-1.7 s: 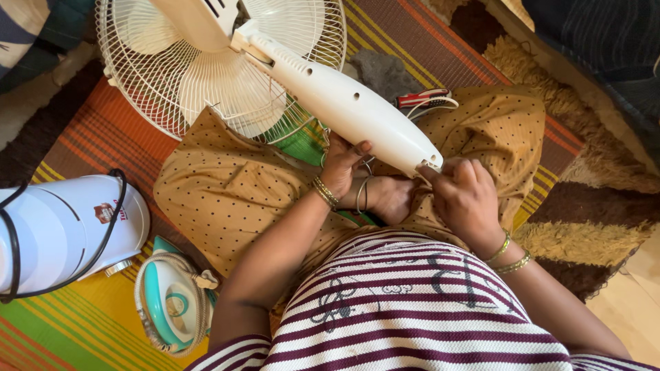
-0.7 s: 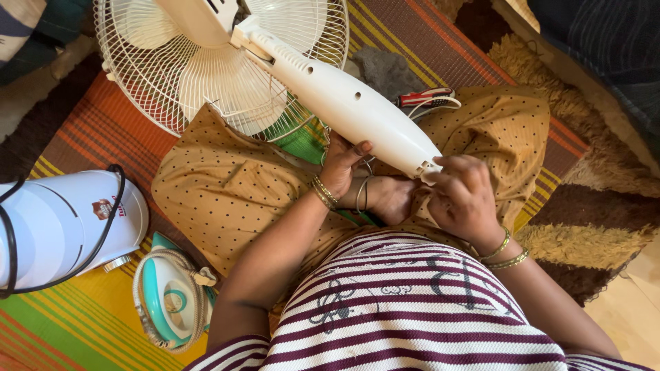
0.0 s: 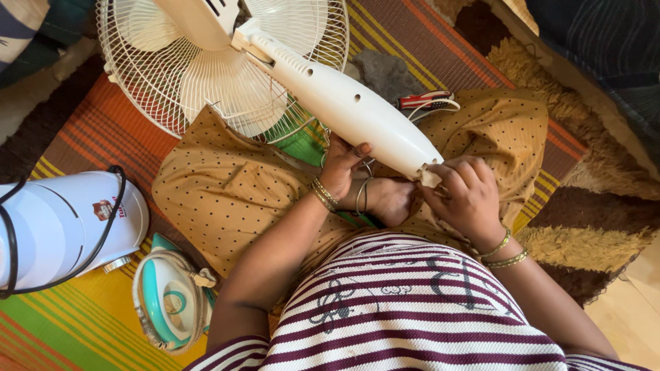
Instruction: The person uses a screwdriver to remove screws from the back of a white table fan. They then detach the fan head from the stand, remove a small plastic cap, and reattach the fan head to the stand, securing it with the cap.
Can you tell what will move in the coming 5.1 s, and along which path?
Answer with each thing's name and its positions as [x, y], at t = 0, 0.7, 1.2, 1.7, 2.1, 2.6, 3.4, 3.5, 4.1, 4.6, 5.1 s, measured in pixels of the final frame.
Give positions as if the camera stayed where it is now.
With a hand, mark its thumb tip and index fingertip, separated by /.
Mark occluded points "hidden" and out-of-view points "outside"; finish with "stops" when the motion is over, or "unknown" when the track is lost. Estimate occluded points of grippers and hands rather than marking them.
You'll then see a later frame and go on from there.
white table fan: [264, 56] [268, 59] [248, 63] [247, 48] [247, 48] [247, 48] [247, 50] [247, 48] [250, 48] [251, 50] [252, 42]
white-capped thumb bolt: [429, 177] [472, 152] [389, 156] [291, 127] [277, 127] hidden hidden hidden [288, 128] [291, 128] [307, 137]
small white-capped thumb bolt: hidden hidden hidden hidden hidden [357, 99] [424, 189] [419, 198] [411, 176] [413, 174] [409, 189]
left hand: [367, 147]/[358, 123] [374, 145]/[366, 125] [376, 157]/[376, 130] [281, 124]/[291, 116] [263, 121]/[269, 118] [267, 124]/[270, 116] [271, 119]/[276, 113] [272, 120]/[277, 113] [277, 119]/[281, 116] [280, 120]/[283, 116] [312, 137]/[312, 133]
right hand: [425, 186]/[434, 167] [483, 162]/[471, 145] [404, 152]/[387, 149] [376, 85]/[384, 79] [361, 79]/[364, 66] [361, 87]/[360, 75] [427, 197]/[422, 187] [424, 205]/[421, 195] [415, 184]/[428, 176] [409, 184]/[428, 169] [407, 208]/[409, 196]

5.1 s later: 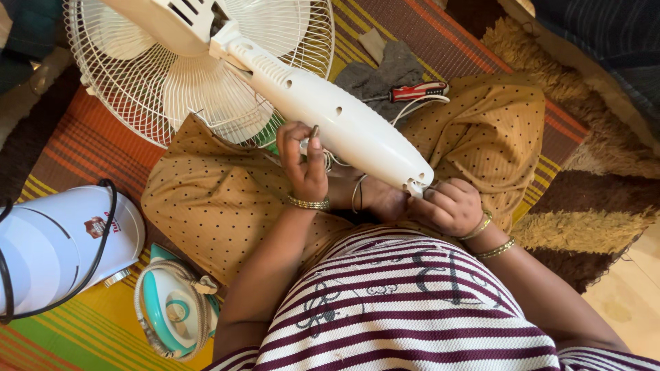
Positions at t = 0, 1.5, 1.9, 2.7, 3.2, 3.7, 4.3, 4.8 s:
white table fan: [242, 54] [241, 51] [242, 55] [236, 53] [238, 54] [237, 57] [237, 51] [205, 60]
white-capped thumb bolt: [307, 142] [464, 149] [471, 149] [468, 149] [472, 150] [471, 150] [440, 136] [346, 150]
small white-capped thumb bolt: [416, 189] [407, 170] [404, 173] [402, 172] [405, 174] [409, 174] [416, 175] [403, 179]
left hand: [313, 142]/[312, 138] [430, 182]/[408, 131] [424, 180]/[408, 144] [399, 182]/[394, 145] [410, 192]/[400, 162] [414, 193]/[420, 165] [379, 154]/[378, 136] [354, 168]/[339, 138]
right hand: [414, 208]/[416, 197] [479, 153]/[468, 141] [485, 153]/[476, 141] [481, 154]/[472, 142] [485, 154]/[476, 144] [485, 154]/[475, 142] [453, 142]/[443, 129] [367, 134]/[362, 149]

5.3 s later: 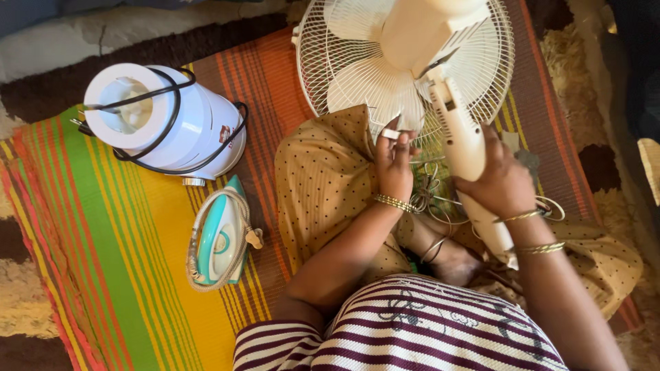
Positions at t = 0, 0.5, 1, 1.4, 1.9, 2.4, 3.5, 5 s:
white table fan: [441, 88] [446, 83] [446, 83] [447, 86] [447, 87] [452, 87] [454, 90] [457, 92]
white-capped thumb bolt: [391, 133] [422, 110] [424, 109] [418, 115] [409, 123] [419, 119] [407, 121] [417, 116]
small white-capped thumb bolt: [513, 262] [526, 258] [525, 259] [526, 258] [525, 262] [530, 266] stops
left hand: [404, 136]/[400, 119] [429, 118]/[417, 103] [431, 119]/[424, 102] [428, 125]/[426, 102] [407, 111]/[409, 123] [420, 123]/[418, 113] [412, 118]/[405, 114] [419, 127]/[414, 100]
right hand: [451, 180]/[490, 123] [468, 180]/[494, 118] [465, 180]/[491, 117] [462, 180]/[486, 115] [460, 184]/[486, 122] [463, 186]/[489, 123] stops

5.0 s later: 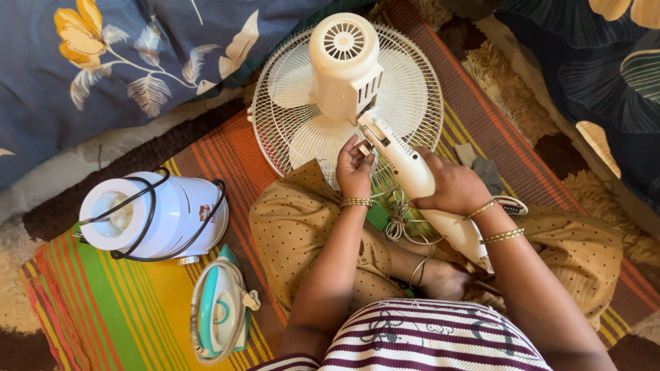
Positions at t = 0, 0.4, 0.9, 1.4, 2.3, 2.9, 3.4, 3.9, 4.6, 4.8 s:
small white-capped thumb bolt: [488, 266] [485, 274] [481, 286] [465, 290] [459, 308] [437, 318] [454, 288] [464, 283] [452, 274] [454, 283]
left hand: [368, 158]/[356, 137] [365, 161]/[356, 144] [365, 162]/[357, 145] [365, 158]/[357, 142] [363, 152]/[350, 134] [351, 152]/[342, 139] [363, 154]/[342, 139] [363, 153]/[335, 134] [364, 153]/[352, 136] [361, 156]/[348, 134]
right hand: [413, 206]/[420, 147] [408, 206]/[422, 148] [403, 208]/[418, 149] [420, 190]/[422, 160] [541, 351]/[476, 270] [514, 311]/[455, 265] [413, 251]/[442, 194] [418, 244]/[444, 186] [415, 241]/[437, 183] [409, 244]/[437, 182]

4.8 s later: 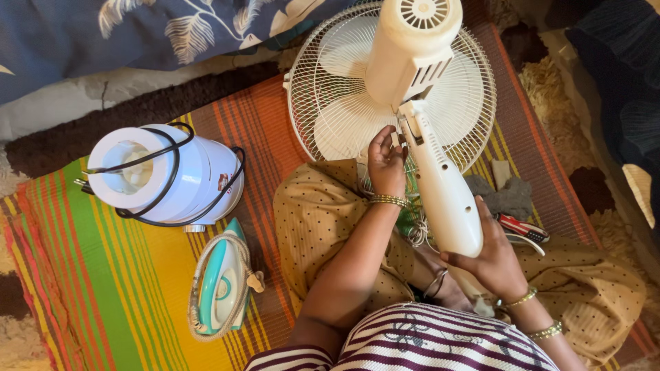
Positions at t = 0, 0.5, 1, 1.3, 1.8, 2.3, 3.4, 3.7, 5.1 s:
white-capped thumb bolt: [396, 139] [394, 138] [397, 148] [397, 147] [399, 146] [398, 146] [397, 144] [399, 141] [382, 150]
small white-capped thumb bolt: [484, 307] [494, 314] [495, 315] [494, 313] [494, 312] [496, 310] [496, 310] [495, 310] [503, 304]
left hand: [398, 154]/[390, 128] [395, 145]/[383, 124] [401, 149]/[400, 141] [392, 144]/[378, 127] [403, 149]/[395, 128] [391, 144]/[385, 148] [393, 145]/[392, 144] stops
right hand: [441, 259]/[480, 199] [442, 257]/[481, 188] [446, 257]/[486, 192] [447, 258]/[485, 191] [450, 258]/[485, 191] stops

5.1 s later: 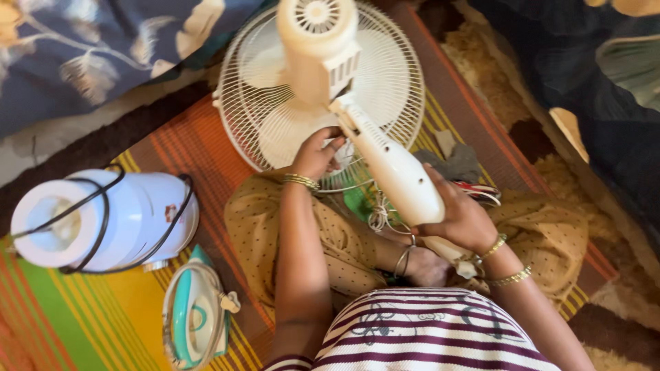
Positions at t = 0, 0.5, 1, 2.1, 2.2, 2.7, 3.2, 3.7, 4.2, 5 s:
white table fan: [348, 113] [349, 116] [352, 121] [356, 116] stops
white-capped thumb bolt: [332, 142] [337, 144] [346, 153] [339, 142] [339, 137] [346, 137] [345, 134] [347, 143] [345, 129] hidden
left hand: [342, 140]/[343, 135] [349, 155]/[335, 134] [340, 157]/[343, 147] [347, 145]/[341, 135] [343, 138]/[341, 137] [355, 145]/[351, 145] [348, 139]/[348, 134] [357, 150]/[346, 132] [344, 135]/[346, 131] [351, 144]/[343, 132]

